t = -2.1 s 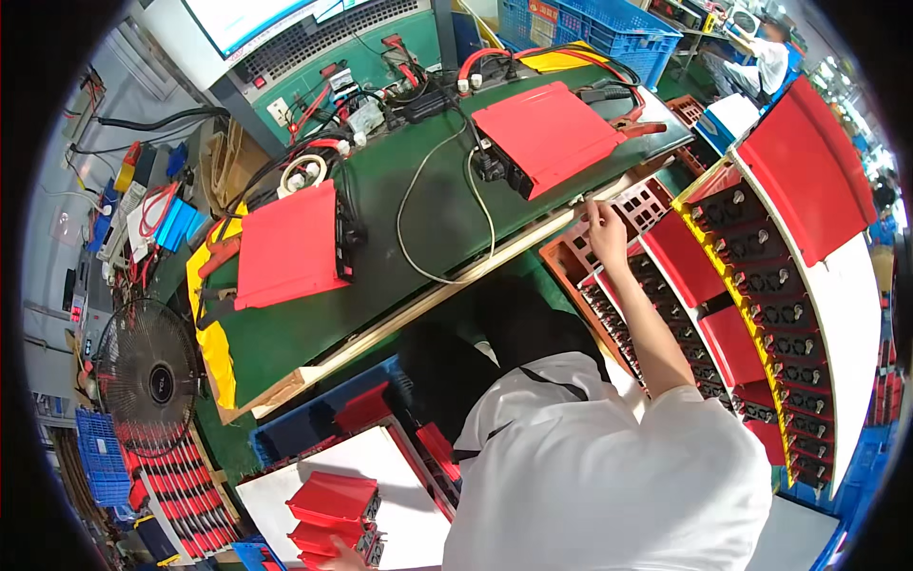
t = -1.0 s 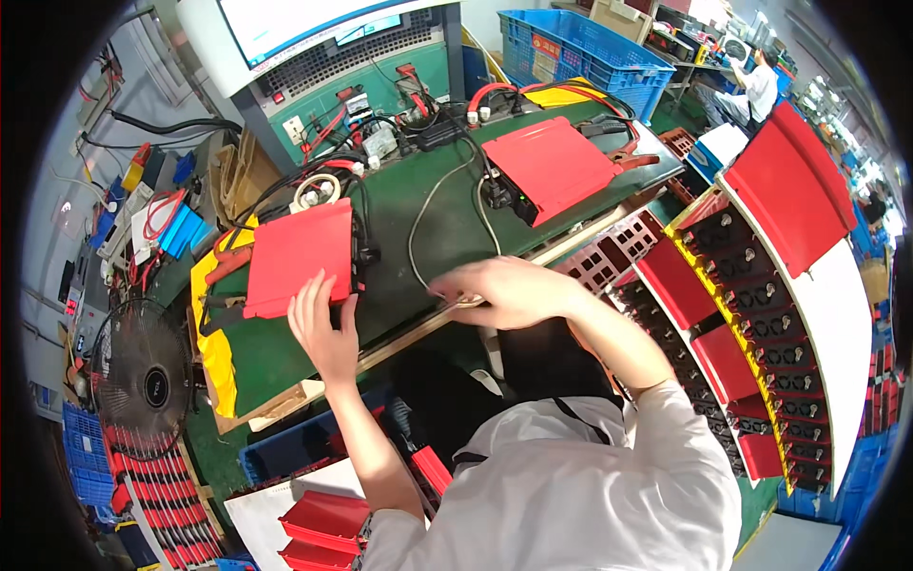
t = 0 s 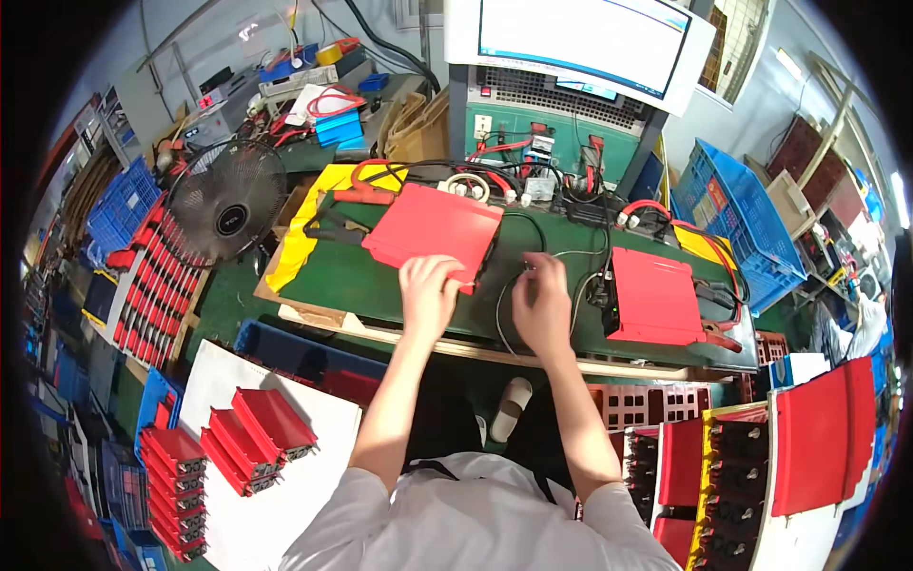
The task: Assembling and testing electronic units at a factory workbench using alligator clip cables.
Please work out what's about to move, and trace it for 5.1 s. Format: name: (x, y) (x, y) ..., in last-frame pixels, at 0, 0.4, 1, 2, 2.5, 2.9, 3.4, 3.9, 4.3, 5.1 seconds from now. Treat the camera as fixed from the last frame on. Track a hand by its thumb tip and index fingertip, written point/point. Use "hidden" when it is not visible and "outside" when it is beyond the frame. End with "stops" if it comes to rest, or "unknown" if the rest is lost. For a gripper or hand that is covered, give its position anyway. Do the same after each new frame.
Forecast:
red inverter unit: (434, 236) (452, 235) (451, 236) (461, 237) (463, 237) (461, 248) (461, 276) (471, 319) (756, 316) hidden
red alligator clamp with cable: (365, 196) (365, 196) (365, 196) (369, 220) (383, 219) (364, 203) (368, 225) (368, 225) (368, 225) hidden
black alligator clamp with cable: (337, 228) (337, 228) (362, 247) (360, 264) (360, 264) (360, 264) (360, 264) (360, 264) (360, 264) hidden
left hand: (453, 282)/(455, 270) (455, 299)/(448, 256) (355, 258)/(351, 233) (356, 260)/(332, 222) (370, 226)/(367, 214) (366, 214)/(350, 203) (426, 244)/(422, 230) (415, 298)/(402, 304) (471, 238)/(477, 257) (487, 258)/(483, 269)
right hand: (521, 280)/(526, 256) (470, 302)/(471, 270) (487, 285)/(477, 267) (496, 296)/(491, 261) (457, 293)/(444, 255) (438, 305)/(449, 275) (462, 342)/(453, 351) (489, 343)/(489, 342) (742, 428)/(779, 390) unknown

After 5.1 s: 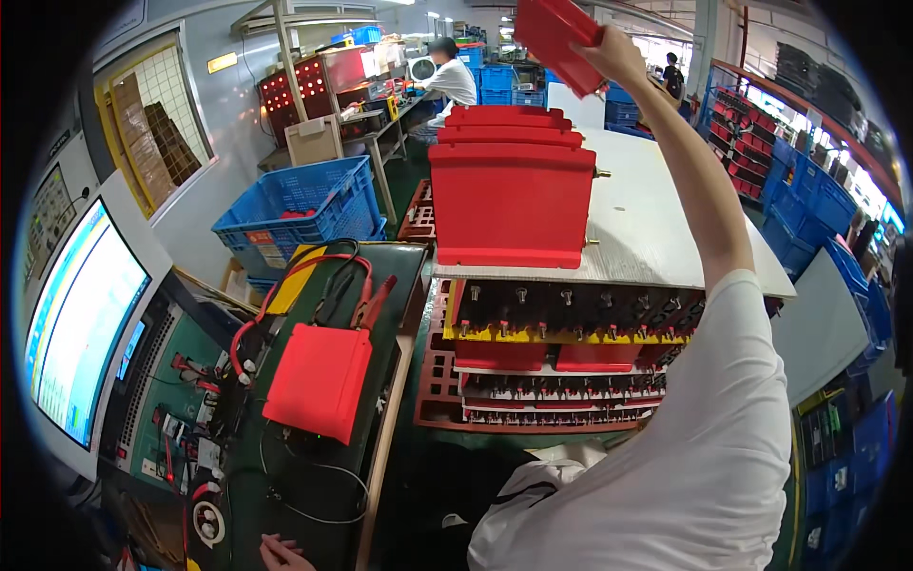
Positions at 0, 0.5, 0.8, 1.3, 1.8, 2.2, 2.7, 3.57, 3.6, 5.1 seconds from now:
red inverter unit: (558, 39) (568, 111) (566, 116) (544, 104) (514, 101) (530, 89) (521, 94) (502, 94) (500, 95) (506, 106)
right hand: (565, 48)/(591, 39) (564, 115)/(577, 115) (568, 114)/(603, 125) (560, 103)/(584, 123) (542, 95)/(552, 104) (561, 92)/(575, 107) (553, 94)/(563, 110) (495, 101)/(499, 92) (495, 102)/(499, 93) (551, 115)/(549, 110)

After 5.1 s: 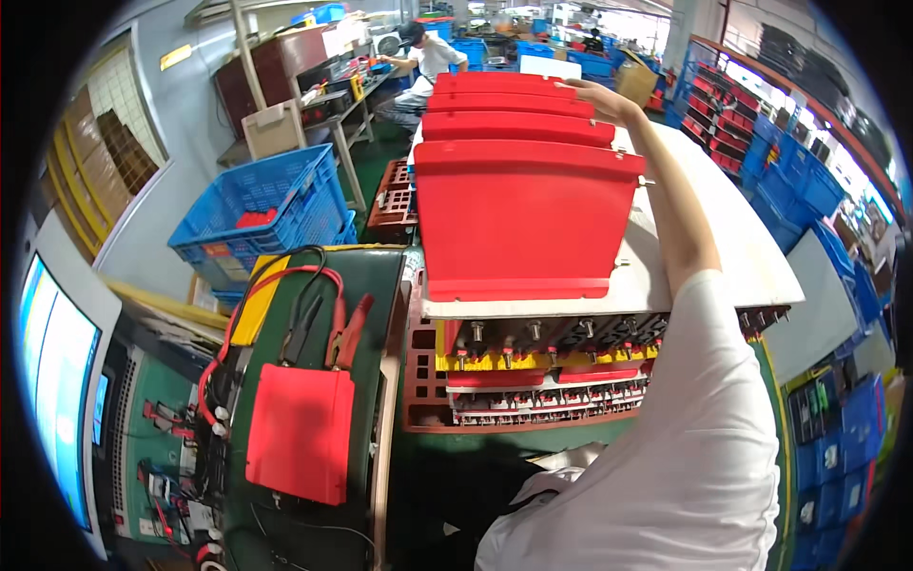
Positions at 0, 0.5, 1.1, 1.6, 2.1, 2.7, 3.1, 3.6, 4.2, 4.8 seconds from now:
right hand: (557, 90)/(550, 84) (552, 91)/(561, 103) (543, 88)/(549, 107) (549, 88)/(551, 99) outside/(625, 3) outside outside outside (323, 570)/(304, 565) outside/(298, 547)

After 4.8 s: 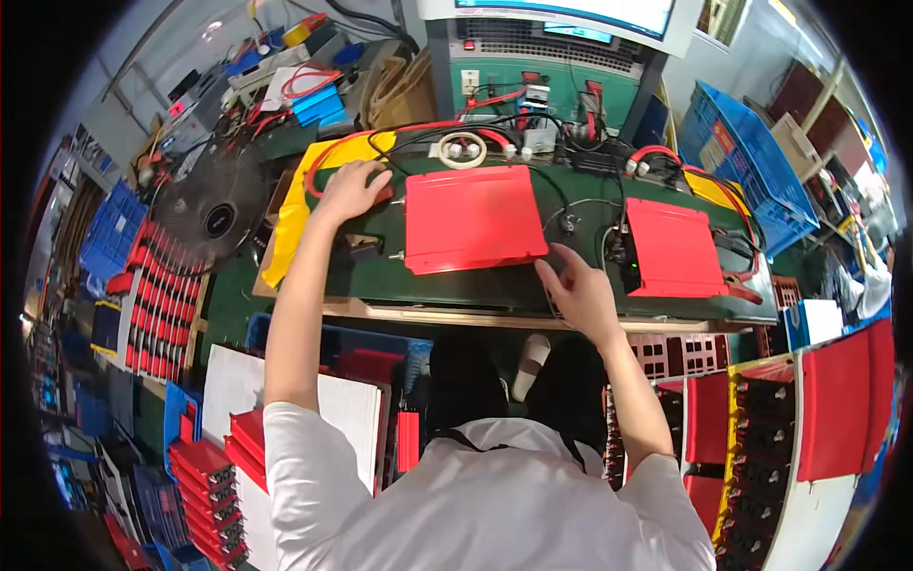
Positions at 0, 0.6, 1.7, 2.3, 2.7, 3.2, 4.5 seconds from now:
red inverter unit: (474, 218) (471, 217) (470, 216) (473, 216) (473, 216) (473, 216) (421, 215)
red alligator clamp with cable: (377, 193) (358, 204) (361, 213) (340, 177) stops
black alligator clamp with cable: (362, 244) (362, 244) (362, 244) (367, 272) (374, 260) hidden (322, 221)
black power plug with cord: (568, 223) (568, 223) (568, 223) (568, 223) (565, 222) (572, 213) (497, 234)
left hand: (386, 178)/(378, 169) (326, 217)/(324, 194) (344, 247)/(316, 213) (341, 262)/(334, 255) (344, 244)/(335, 251) (406, 247)/(401, 237) (407, 260)/(420, 229)
right hand: (537, 269)/(555, 251) (534, 252)/(538, 242) (541, 265)/(539, 247) (558, 250)/(577, 214) (559, 237)/(572, 212) (566, 218)/(570, 206) (493, 247)/(508, 234)

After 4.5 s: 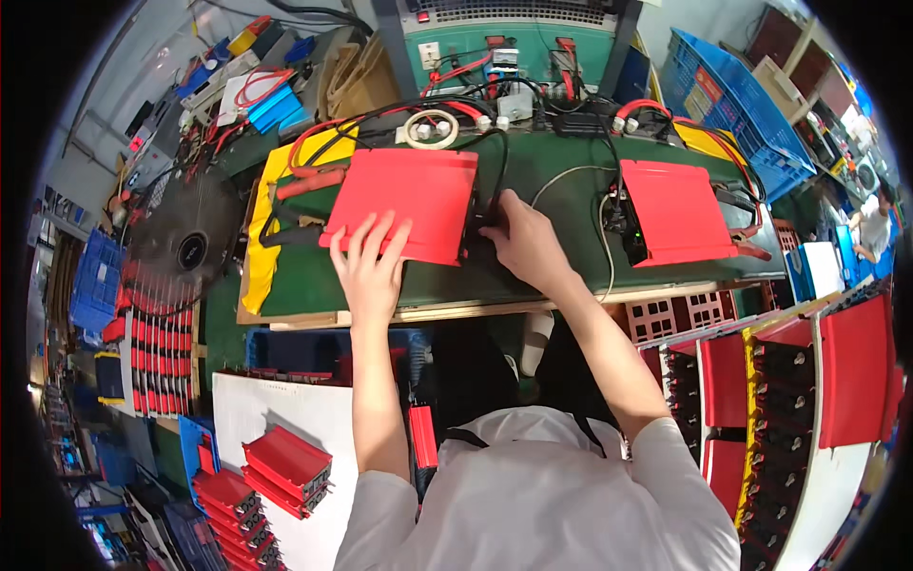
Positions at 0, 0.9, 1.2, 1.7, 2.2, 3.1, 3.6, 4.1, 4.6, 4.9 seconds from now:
red inverter unit: (291, 461) (291, 461) (291, 461) (290, 452) (298, 444) (312, 437) stops
red inverter unit: (277, 490) (277, 490) (277, 490) (266, 481) (276, 475) (293, 475) stops
red inverter unit: (228, 494) (228, 494) (228, 494) (228, 494) (228, 494) (228, 494) (218, 501) (233, 499) (290, 488) (284, 481)
left hand: (395, 257)/(404, 223) (384, 265)/(372, 237) (282, 376)/(258, 372) (280, 476)/(282, 496) (294, 468)/(291, 489) (297, 473)/(312, 476) (225, 511)/(220, 521) (239, 507)/(229, 512) (307, 499)/(297, 506) (299, 484)/(283, 489)
right hand: (487, 232)/(501, 215) (617, 393)/(618, 387) (602, 350)/(598, 338) (557, 357)/(541, 345) (503, 371)/(486, 365) (627, 379)/(617, 357) (624, 346)/(622, 344) (533, 344)/(538, 343) (426, 383)/(427, 377) (408, 384)/(408, 378)

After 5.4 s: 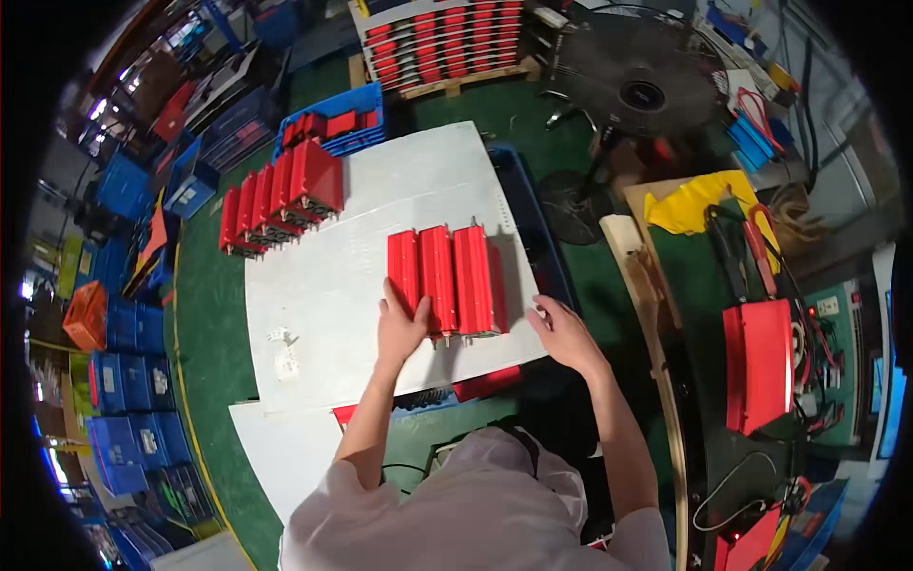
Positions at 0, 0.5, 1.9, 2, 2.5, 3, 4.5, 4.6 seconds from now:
red inverter unit: (317, 178) (328, 174) (370, 254) (373, 270) (379, 287) stops
red inverter unit: (285, 188) (285, 188) (285, 188) (285, 188) (318, 185) (311, 196) (348, 297) (348, 297)
red inverter unit: (265, 198) (265, 198) (265, 198) (265, 198) (265, 198) (265, 198) (296, 227) (295, 251)
left hand: (424, 302)/(379, 280) (328, 195)/(306, 192) (366, 281)/(354, 257) (378, 310)/(366, 284) (305, 211)/(286, 200) (295, 210)/(287, 208) (281, 253)/(271, 245) (293, 284)/(281, 277)
right hand: (527, 315)/(534, 300) (488, 261)/(497, 268) (483, 261)/(488, 265) (480, 261)/(488, 266) (488, 260)/(497, 267) stops

